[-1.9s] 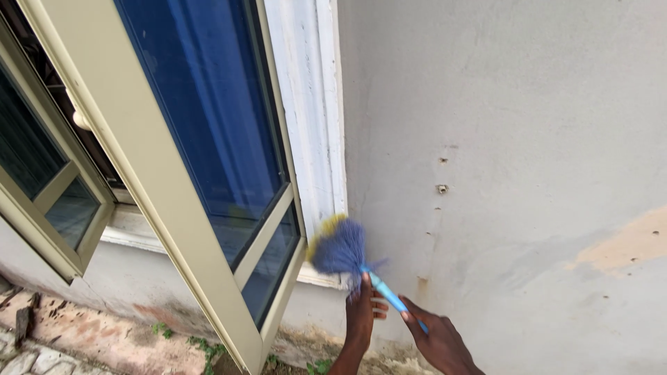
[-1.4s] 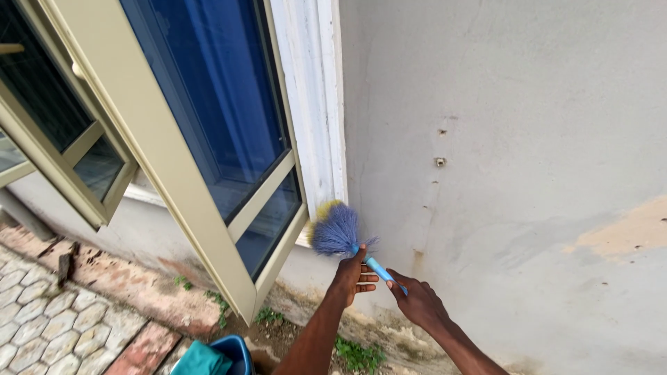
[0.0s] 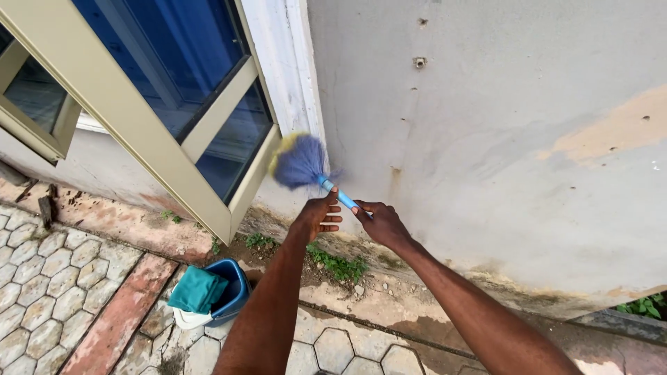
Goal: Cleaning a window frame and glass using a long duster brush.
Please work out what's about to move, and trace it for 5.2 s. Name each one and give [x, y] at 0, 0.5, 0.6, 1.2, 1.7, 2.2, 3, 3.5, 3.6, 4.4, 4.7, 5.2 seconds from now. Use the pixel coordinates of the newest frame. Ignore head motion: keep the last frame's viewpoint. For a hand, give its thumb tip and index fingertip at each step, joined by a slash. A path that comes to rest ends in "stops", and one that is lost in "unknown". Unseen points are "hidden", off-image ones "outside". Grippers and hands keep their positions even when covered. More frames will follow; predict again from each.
blue and yellow duster brush head: [298, 161] [291, 159] [287, 136] [300, 163] [289, 163] [270, 171] [272, 66] outside outside hidden hidden hidden
long light blue duster pole: [351, 205] [344, 210] [342, 197] [337, 210] [321, 220] [303, 236] [318, 187] [283, 29] outside outside hidden hidden
left hand: [335, 190]/[340, 205] [334, 196]/[337, 210] [325, 188]/[334, 197] [317, 206]/[320, 213] [304, 226]/[309, 234] [290, 228]/[295, 229] [295, 160]/[298, 159] outside outside unknown
right hand: [354, 210]/[354, 203] [348, 217]/[346, 206] [344, 204]/[343, 192] [339, 219]/[343, 212] [322, 231]/[328, 219] [304, 244]/[310, 232] [320, 199]/[327, 177] [295, 63]/[310, 10] [276, 19]/outside unknown

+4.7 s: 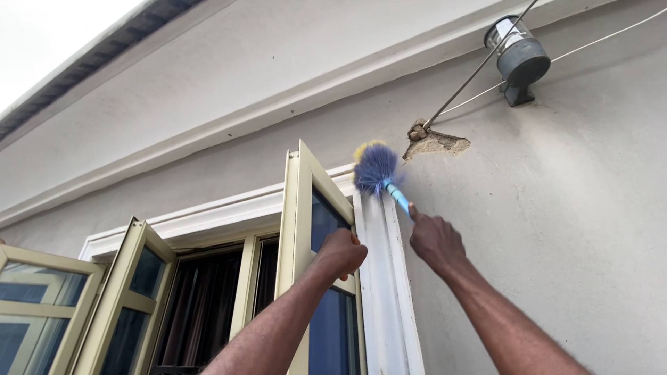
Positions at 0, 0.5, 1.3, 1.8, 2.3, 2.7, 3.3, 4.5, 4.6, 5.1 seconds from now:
blue and yellow duster brush head: [374, 169] [378, 166] [399, 114] [312, 127] [222, 164] [226, 183] [182, 203] [301, 245] [323, 244] [298, 244]
long light blue duster pole: [403, 203] [409, 202] [439, 254] [327, 269] [255, 274] [269, 260] [220, 273] [311, 316] [330, 316] [305, 308]
left hand: [356, 257]/[358, 255] [367, 250]/[367, 252] [416, 206]/[425, 212] [315, 208]/[327, 215] [257, 225]/[265, 232] [247, 245]/[258, 252] [209, 255]/[221, 270] [270, 338]/[273, 319] [275, 345]/[282, 325] [253, 329]/[260, 305]
right hand: [422, 226]/[415, 205] [429, 220]/[425, 209] [423, 181]/[428, 161] [321, 192]/[338, 177] [232, 267]/[260, 265] [259, 262]/[273, 243] [209, 260]/[223, 251] [306, 356]/[319, 341] [322, 351]/[338, 339] [303, 342]/[314, 327]

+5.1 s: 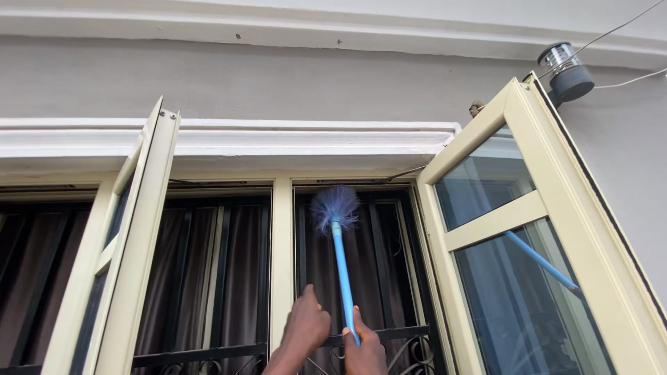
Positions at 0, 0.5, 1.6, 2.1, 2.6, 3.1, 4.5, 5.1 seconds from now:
blue and yellow duster brush head: [335, 208] [387, 215] [382, 203] [376, 220] [344, 246] [379, 273] [313, 261] [282, 267]
long light blue duster pole: [345, 286] [399, 291] [409, 293] [412, 306] [398, 338] [424, 366] outside outside
left hand: [321, 317]/[308, 285] [343, 303]/[346, 301] [384, 286]/[381, 309] [377, 289]/[355, 313] [375, 307]/[359, 328] [357, 323]/[349, 344] [351, 369]/outside [318, 339]/[321, 341]
right hand: [353, 327]/[361, 309] [400, 327]/[408, 311] [419, 334]/[418, 314] [431, 355]/[427, 335] outside/[418, 364] outside outside outside/[336, 349]

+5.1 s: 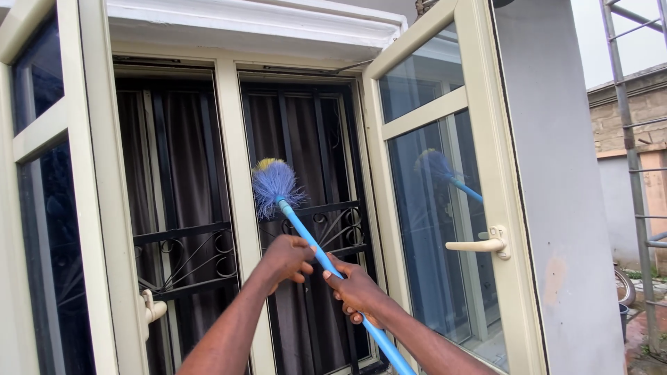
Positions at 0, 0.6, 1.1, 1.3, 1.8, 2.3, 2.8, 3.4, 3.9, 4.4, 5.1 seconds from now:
blue and yellow duster brush head: [275, 186] [279, 160] [289, 177] [296, 182] [291, 250] [329, 367] outside outside outside outside outside
long light blue duster pole: [342, 281] [342, 259] [346, 260] [344, 269] [363, 339] outside outside outside outside outside outside
left hand: [313, 245]/[310, 246] [298, 233]/[294, 244] [326, 238]/[324, 250] [328, 233]/[335, 252] [314, 263]/[319, 274] outside/[356, 371] outside outside outside outside outside
right hand: [326, 272]/[330, 251] [331, 243]/[334, 225] [349, 266]/[350, 256] [357, 296]/[353, 300] [393, 351]/outside outside outside outside outside outside outside

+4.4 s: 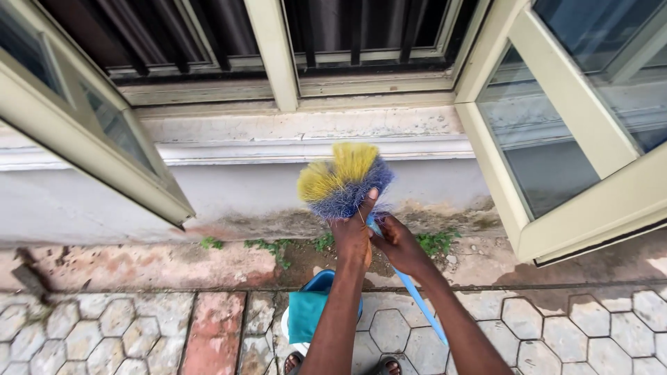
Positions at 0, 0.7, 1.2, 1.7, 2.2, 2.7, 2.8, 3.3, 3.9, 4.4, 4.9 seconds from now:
blue and yellow duster brush head: [345, 182] [318, 187] [311, 189] [337, 170] [338, 168] [344, 194] [346, 197] [351, 200] [348, 200] [349, 203] [358, 214]
long light blue duster pole: [411, 289] [369, 278] [351, 234] [372, 255] [376, 246] [382, 252] [382, 256] [377, 240] [372, 248] [370, 236] [379, 239]
left hand: [374, 194]/[353, 182] [341, 198]/[326, 187] [330, 198]/[316, 190] [360, 178]/[341, 171] [362, 168]/[343, 166] [366, 194]/[347, 194] [367, 195]/[347, 196] [371, 203]/[339, 205] [365, 201]/[337, 206] [365, 204]/[339, 207] [373, 221]/[358, 214]
right hand: [372, 235]/[373, 224] [340, 235]/[341, 226] [332, 233]/[333, 218] [352, 216]/[349, 205] [377, 219]/[387, 214] [383, 215]/[386, 208] [380, 215]/[387, 210] [379, 217]/[382, 210] [368, 198]/[375, 201] [368, 194]/[377, 199] [388, 211]/[400, 201]

